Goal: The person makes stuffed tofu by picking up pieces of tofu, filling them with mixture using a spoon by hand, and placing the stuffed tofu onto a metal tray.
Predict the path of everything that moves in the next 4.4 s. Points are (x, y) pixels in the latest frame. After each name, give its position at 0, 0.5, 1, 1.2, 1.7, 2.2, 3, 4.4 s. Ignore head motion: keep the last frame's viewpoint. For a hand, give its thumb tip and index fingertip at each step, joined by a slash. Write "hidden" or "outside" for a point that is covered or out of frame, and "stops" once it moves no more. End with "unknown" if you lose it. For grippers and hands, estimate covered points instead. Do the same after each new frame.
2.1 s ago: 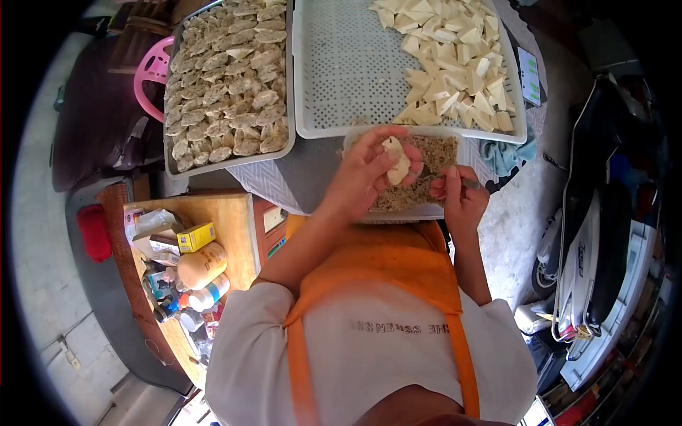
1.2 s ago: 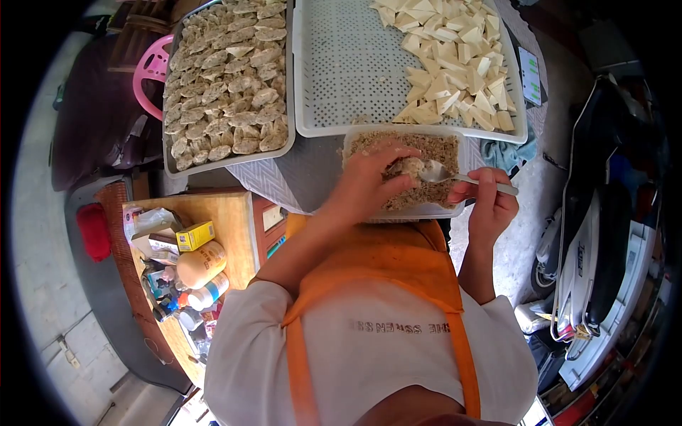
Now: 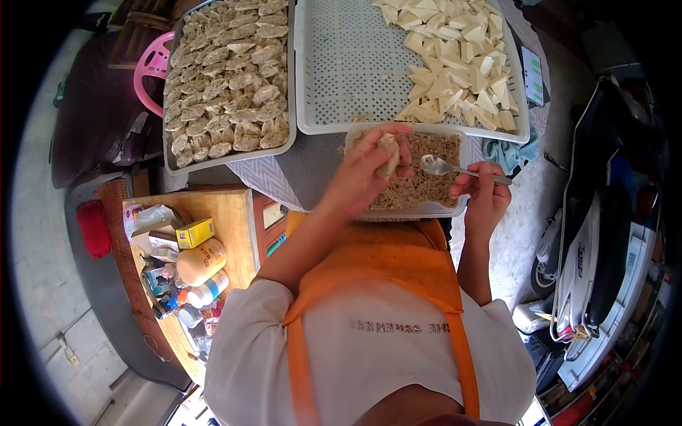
metal spoon: (462, 171) (456, 171) (443, 169) stops
stuffed tofu piece: (388, 155) (384, 160) (287, 49) (224, 12) hidden hidden hidden (381, 173)
left hand: (385, 136)/(407, 139) (386, 131)/(398, 153) (298, 50)/(292, 44) (232, 12)/(227, 7) (229, 5)/(226, 6) (221, 11)/(224, 9) (214, 12)/(213, 8) (388, 132)/(388, 165)
right hand: (486, 166)/(473, 168) (479, 165)/(467, 168) (456, 162)/(449, 168) (452, 161)/(446, 166) stops

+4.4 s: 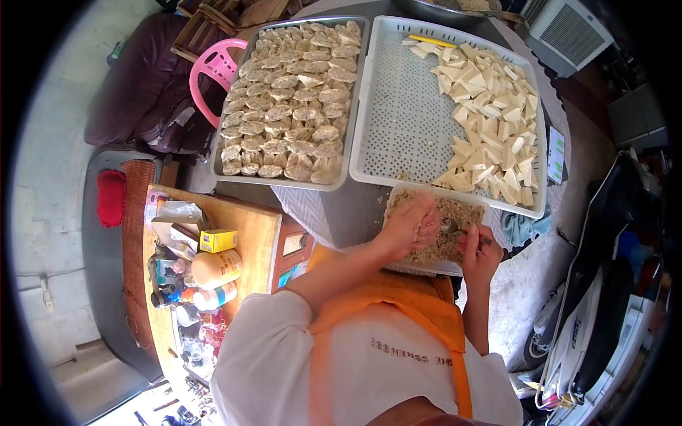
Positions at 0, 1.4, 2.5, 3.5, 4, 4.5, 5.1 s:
stuffed tofu piece: (417, 229) (415, 226) (417, 221) (429, 220) (423, 227) (439, 223) (421, 223)
left hand: (429, 195)/(424, 223) (423, 200)/(423, 226) (419, 195)/(428, 206) (437, 210)/(446, 204) (440, 218)/(431, 228) (441, 213)/(445, 207) (422, 196)/(433, 213)

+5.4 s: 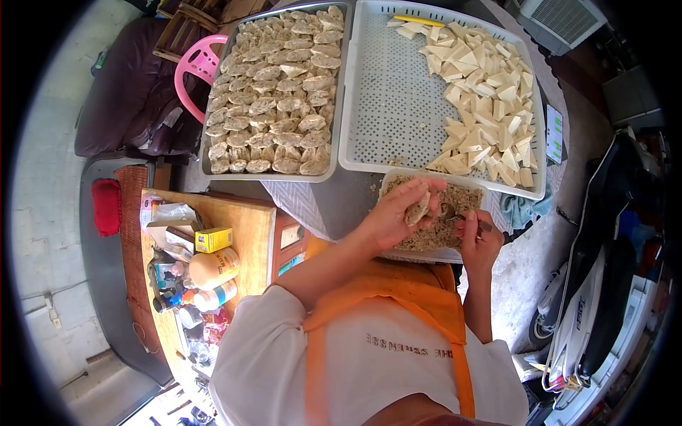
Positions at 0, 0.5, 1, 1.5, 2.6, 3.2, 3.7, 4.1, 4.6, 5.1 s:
stuffed tofu piece: (418, 209) (412, 219) (431, 213) (426, 209) (419, 211) (307, 149) (310, 155) (311, 151) (396, 168) (427, 208)
left hand: (429, 191)/(438, 190) (426, 194)/(416, 220) (433, 194)/(445, 194) (424, 184)/(440, 194) (425, 189)/(438, 192) (310, 155)/(310, 135) (304, 161)/(307, 145) (303, 159)/(304, 142) (371, 156)/(398, 148) (435, 197)/(440, 198)

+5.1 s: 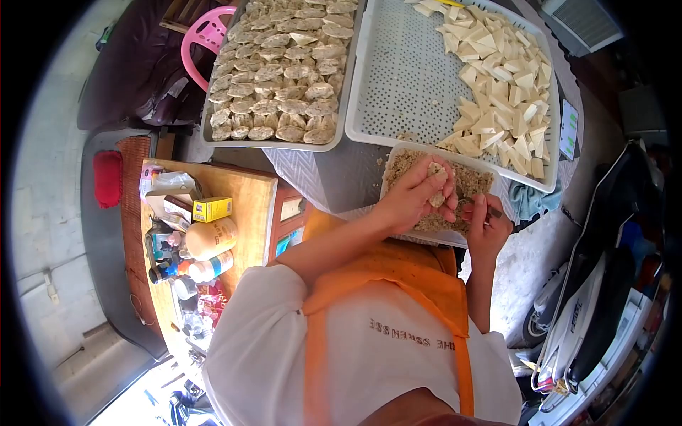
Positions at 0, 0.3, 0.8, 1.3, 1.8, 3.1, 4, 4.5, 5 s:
stuffed tofu piece: (436, 185) (428, 191) (431, 194) (437, 194) (425, 202) (429, 187) (435, 187) (437, 187) (419, 188)
left hand: (445, 174)/(450, 176) (439, 175)/(440, 187) (443, 183)/(449, 196) (447, 185)/(444, 201) (437, 177)/(427, 203) (443, 190)/(446, 200) (426, 164)/(418, 197) (437, 164)/(453, 171) (421, 163)/(421, 188)

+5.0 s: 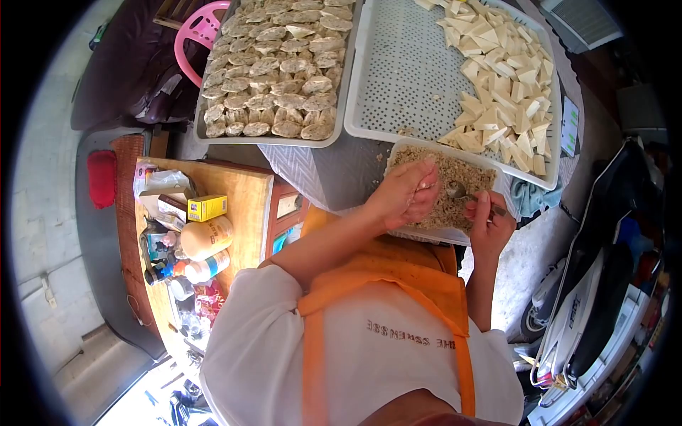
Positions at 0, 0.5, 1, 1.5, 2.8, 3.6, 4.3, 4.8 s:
stuffed tofu piece: (423, 185) (424, 188) (427, 190) (431, 192) (432, 187) (434, 170) (320, 115) (320, 118)
left hand: (425, 159)/(424, 186) (430, 164)/(433, 189) (431, 157)/(443, 175) (440, 159)/(451, 179) (419, 141)/(453, 169) (423, 137)/(444, 147) (318, 125)/(329, 93) (441, 86)/(444, 77)

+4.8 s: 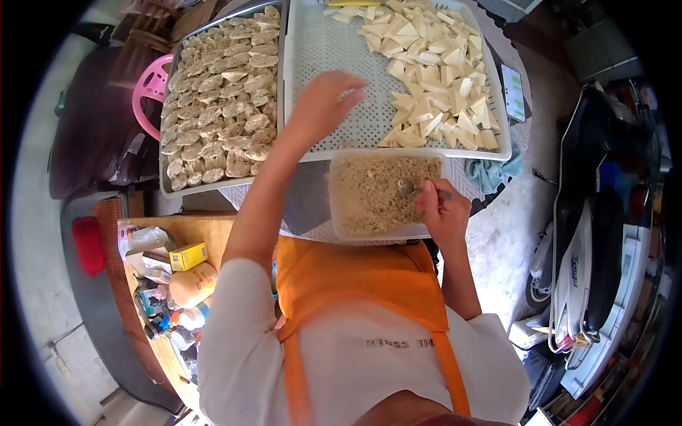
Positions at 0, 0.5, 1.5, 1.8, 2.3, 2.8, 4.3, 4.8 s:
metal spoon: (424, 191) (427, 190) (426, 187) (434, 185) (428, 186) (415, 207) (447, 202) (408, 210)
plain tofu triangle: hidden hidden hidden hidden (409, 97) hidden (382, 143) (395, 175)
left hand: (359, 94)/(361, 85) (411, 113)/(412, 96) (383, 72)/(381, 69) (425, 118)/(416, 99) (403, 101)/(413, 91) (338, 14)/outside (383, 145)/(397, 117) (392, 176)/(412, 156)
right hand: (426, 185)/(424, 187) (427, 185)/(426, 190) (434, 180)/(429, 186) (440, 178)/(434, 182) (432, 180)/(428, 183) (415, 197)/(415, 197) (454, 203)/(447, 202) (403, 206)/(408, 204)

